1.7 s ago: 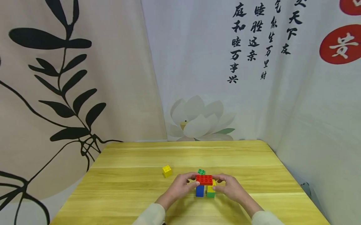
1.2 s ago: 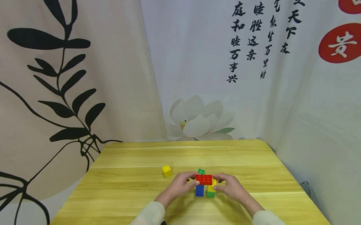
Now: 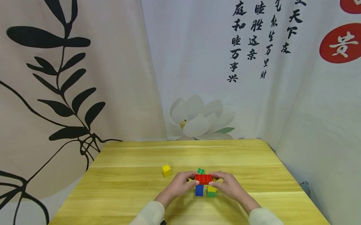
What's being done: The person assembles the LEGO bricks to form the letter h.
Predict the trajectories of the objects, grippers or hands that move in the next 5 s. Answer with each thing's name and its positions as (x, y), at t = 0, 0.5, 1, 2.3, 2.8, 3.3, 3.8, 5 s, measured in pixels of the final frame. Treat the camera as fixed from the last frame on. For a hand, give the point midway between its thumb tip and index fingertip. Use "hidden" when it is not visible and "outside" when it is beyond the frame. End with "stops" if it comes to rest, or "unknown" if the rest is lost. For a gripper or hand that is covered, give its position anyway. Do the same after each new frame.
long red brick: (204, 179) (204, 179) (203, 180) (203, 179) (195, 179) (186, 180) stops
blue brick stack: (199, 191) (199, 191) (198, 191) (198, 191) (191, 191) (182, 191) stops
yellow and green brick stack: (212, 190) (211, 189) (209, 190) (210, 190) (202, 190) (194, 190) stops
left hand: (196, 177) (196, 177) (195, 178) (196, 178) (188, 178) (179, 179) (179, 179) (158, 166)
right hand: (205, 179) (205, 178) (202, 180) (204, 179) (196, 179) (188, 179) (188, 178) (190, 181)

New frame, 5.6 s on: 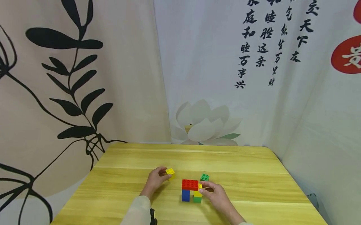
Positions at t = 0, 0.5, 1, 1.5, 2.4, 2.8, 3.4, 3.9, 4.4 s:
square yellow brick: (170, 174) (169, 174) (166, 169) (170, 167) (180, 170) (184, 175) (186, 179) stops
left hand: (166, 172) (165, 173) (162, 167) (165, 165) (175, 168) (180, 173) (182, 176) stops

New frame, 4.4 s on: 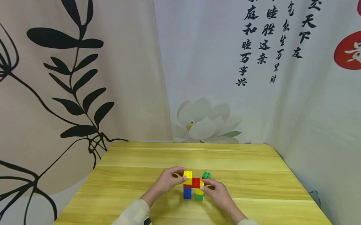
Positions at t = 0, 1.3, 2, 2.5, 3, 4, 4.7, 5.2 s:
square green brick: (206, 176) (206, 176) (206, 176) (206, 176) (206, 178) (209, 168) (200, 162) (191, 165)
left hand: (185, 174) (184, 175) (184, 181) stops
right hand: (197, 183) (197, 184) (204, 177) (208, 175) (205, 177) (207, 166) (198, 160) (190, 162)

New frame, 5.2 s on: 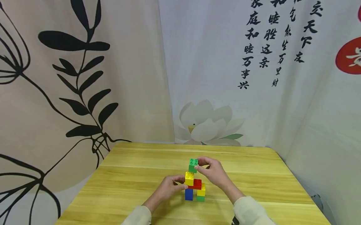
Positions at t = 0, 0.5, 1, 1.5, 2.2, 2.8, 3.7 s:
square green brick: (193, 166) (190, 171) (189, 171) (189, 172) (190, 172) (190, 172) (190, 163)
right hand: (192, 163) (188, 167) (187, 169) (186, 170) (188, 170) (199, 175) (200, 186)

